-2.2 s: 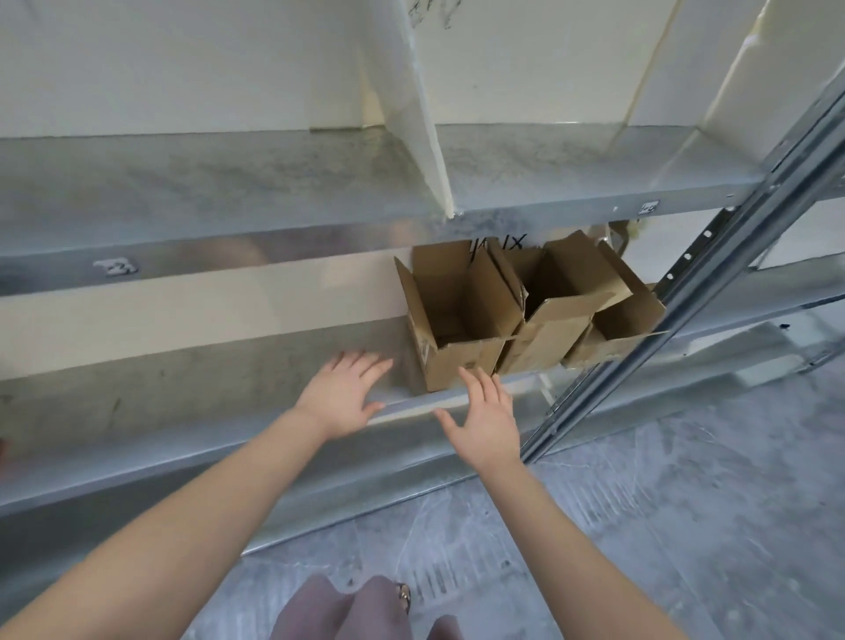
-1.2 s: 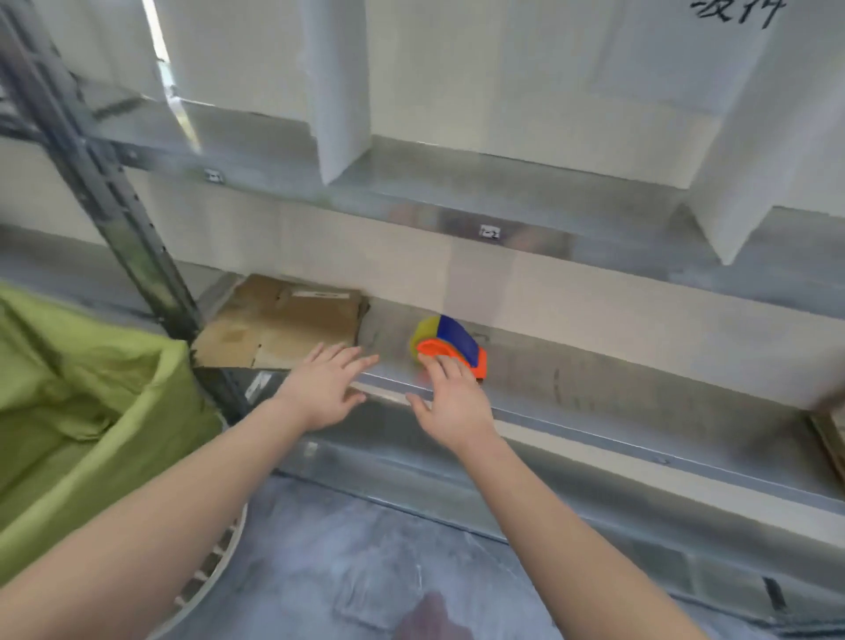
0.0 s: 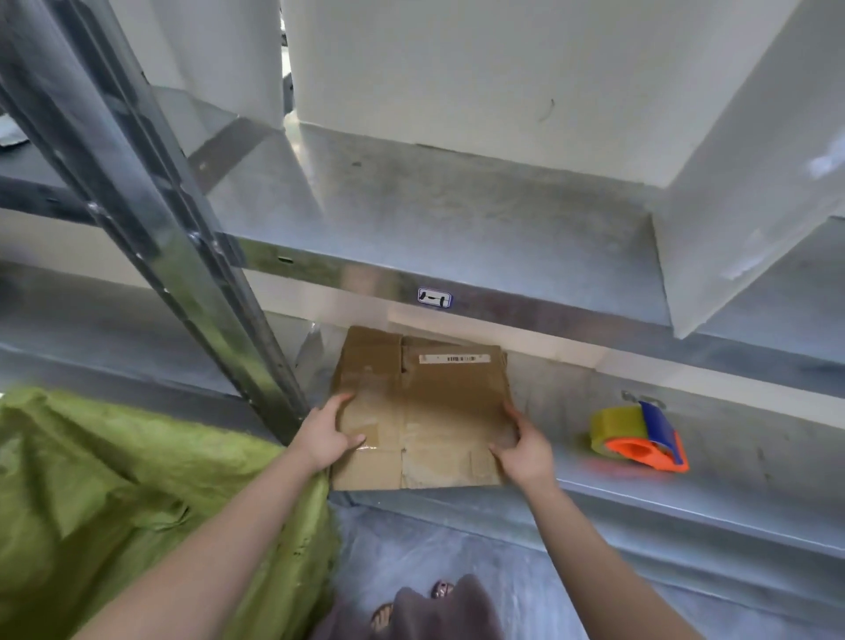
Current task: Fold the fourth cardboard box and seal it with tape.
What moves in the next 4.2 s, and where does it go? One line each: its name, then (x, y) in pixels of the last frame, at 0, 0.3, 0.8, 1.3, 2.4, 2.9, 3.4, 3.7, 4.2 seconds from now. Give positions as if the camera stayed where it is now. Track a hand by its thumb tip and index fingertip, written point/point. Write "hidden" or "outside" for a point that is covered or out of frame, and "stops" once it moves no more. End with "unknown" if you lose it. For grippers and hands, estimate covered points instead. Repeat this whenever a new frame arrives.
small brown cardboard box with barcode strip: (420, 412) (433, 390) (503, 387) (703, 449) (806, 461) outside outside outside outside
left hand: (365, 437)/(351, 393) (370, 406)/(367, 360) (471, 433)/(456, 373) (736, 525)/(707, 434) outside outside outside outside outside
right hand: (488, 445)/(505, 407) (503, 437)/(528, 394) (623, 464)/(647, 412) outside outside outside outside outside outside

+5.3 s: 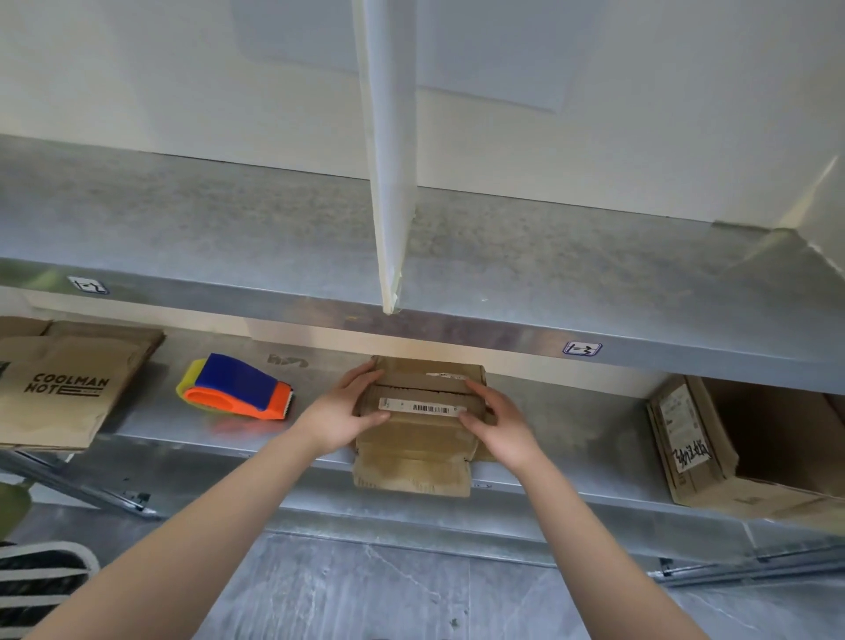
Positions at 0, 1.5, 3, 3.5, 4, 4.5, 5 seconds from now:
orange and blue tape dispenser: (236, 387) (263, 395) (317, 359) (352, 354) (361, 362) (356, 371) (357, 370)
left hand: (390, 411)/(383, 366) (228, 394)/(257, 364) (273, 373)/(299, 335) (337, 378)/(357, 328) (343, 364)/(346, 352) (340, 373)/(342, 362) (339, 380)/(354, 362)
right hand: (458, 410)/(465, 379) (289, 419)/(306, 390) (374, 385)/(370, 380) (521, 381)/(517, 389) (533, 390)/(527, 398) (498, 404)/(495, 412) (492, 410)/(503, 402)

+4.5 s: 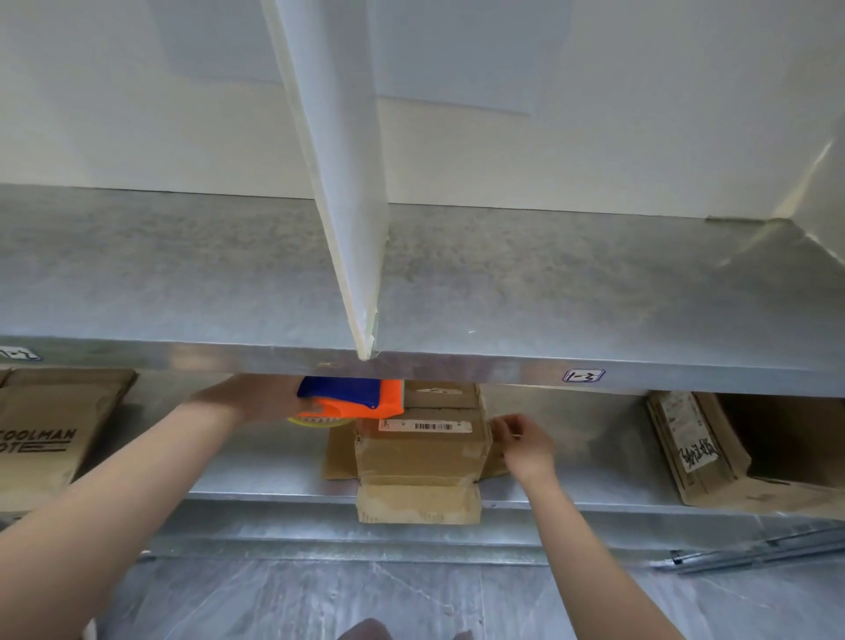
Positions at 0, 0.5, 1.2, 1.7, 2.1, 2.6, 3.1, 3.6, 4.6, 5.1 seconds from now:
orange and blue tape dispenser: (343, 399) (345, 400) (310, 406) (273, 414) (279, 424) (289, 443) (263, 442) (246, 443) stops
left hand: (326, 406)/(327, 391) (324, 413)/(338, 394) (293, 421)/(318, 372) (254, 428)/(279, 384) (270, 430)/(291, 386) (288, 447)/(298, 401) (277, 444)/(287, 392) (358, 431)/(355, 394) (414, 520)/(415, 443) (405, 493)/(403, 423)
right hand: (495, 419)/(493, 427) (490, 427)/(500, 417) (454, 426)/(461, 389) (450, 425)/(459, 386) (449, 423)/(456, 386) (448, 420)/(457, 383) (452, 420)/(458, 385) (453, 414)/(461, 378) (436, 461)/(454, 422) (419, 473)/(427, 413)

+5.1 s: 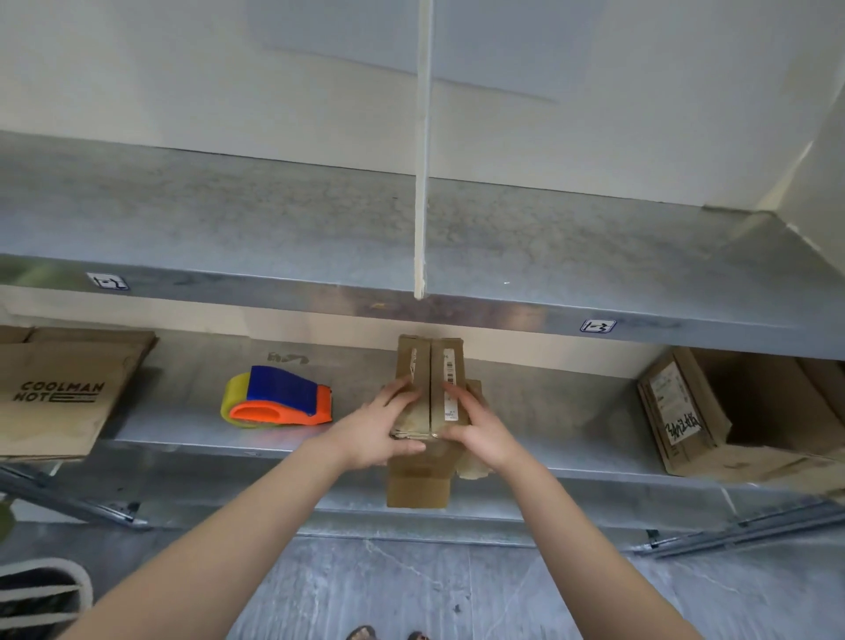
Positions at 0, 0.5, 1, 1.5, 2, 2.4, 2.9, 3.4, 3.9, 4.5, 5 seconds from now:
orange and blue tape dispenser: (277, 397) (278, 401) (284, 399) (285, 397) (330, 346) (395, 375) (414, 358) (403, 361) (308, 364) (324, 362) (330, 373)
left hand: (423, 446)/(420, 386) (279, 429)/(282, 372) (271, 419)/(287, 372) (260, 412)/(288, 375) (307, 357)/(326, 317) (374, 391)/(393, 346) (394, 379)/(411, 330) (383, 385)/(395, 334) (282, 386)/(309, 334) (298, 379)/(321, 341) (307, 394)/(321, 353)
right hand: (435, 429)/(443, 377) (398, 402)/(401, 369) (304, 427)/(331, 388) (314, 411)/(337, 381) (387, 378)/(410, 345) (462, 385)/(450, 386) (482, 365)/(463, 370) (476, 367)/(472, 372) (495, 386)/(491, 395) (499, 401)/(489, 404) (503, 395)/(502, 393)

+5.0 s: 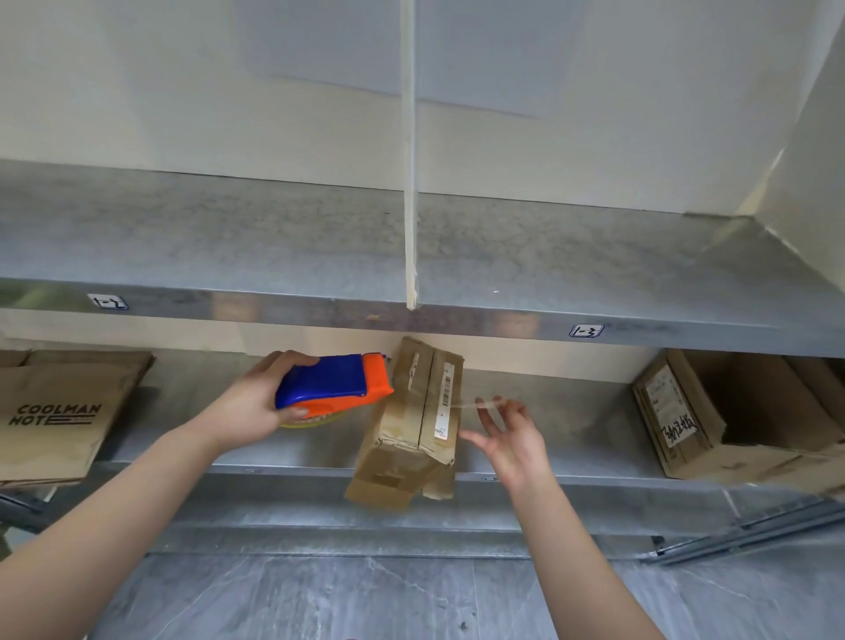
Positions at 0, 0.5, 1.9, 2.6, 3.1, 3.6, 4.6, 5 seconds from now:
small brown cardboard box with barcode strip: (413, 422) (413, 422) (413, 422) (433, 439) (429, 436) (421, 431) (421, 427) (412, 428)
orange and blue tape dispenser: (327, 387) (327, 383) (333, 397) (344, 393) (334, 390) (286, 396) (289, 413) (306, 422)
left hand: (305, 408)/(318, 366) (306, 403)/(324, 357) (310, 417)/(335, 375) (322, 413)/(346, 367) (308, 401)/(337, 363) (260, 415)/(290, 369) (287, 426)/(301, 387) (300, 442)/(311, 392)
right hand: (499, 403)/(498, 401) (484, 381)/(491, 387) (481, 431)/(479, 441) (460, 428)/(479, 395) (425, 445)/(454, 388) (422, 444)/(446, 388) (423, 441)/(446, 385) (411, 439)/(440, 385)

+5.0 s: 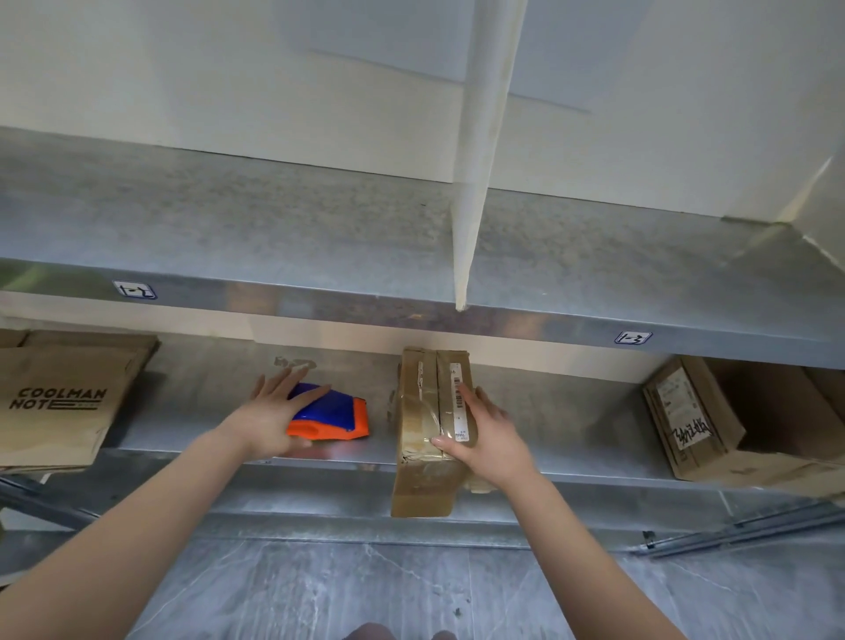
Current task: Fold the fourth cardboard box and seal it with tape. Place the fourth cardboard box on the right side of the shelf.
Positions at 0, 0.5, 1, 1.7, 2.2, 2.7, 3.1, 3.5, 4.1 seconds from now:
small brown cardboard box with barcode strip: (433, 425) (435, 427) (440, 425) (452, 434) (484, 419) (473, 421) (466, 413) (566, 416) (747, 433)
left hand: (315, 435)/(326, 384) (430, 430)/(415, 379) (431, 427)/(433, 383) (442, 416)/(414, 392) (466, 385)/(432, 332) (443, 461)/(417, 397) (428, 487)/(417, 428) (454, 442)/(467, 389) (705, 494)/(668, 429)
right hand: (432, 436)/(460, 381) (451, 429)/(460, 393) (450, 412)/(465, 385) (464, 420)/(479, 397) (510, 391)/(517, 370) (482, 483)/(494, 441) (445, 482)/(470, 453) (538, 476)/(563, 455) (703, 500)/(725, 466)

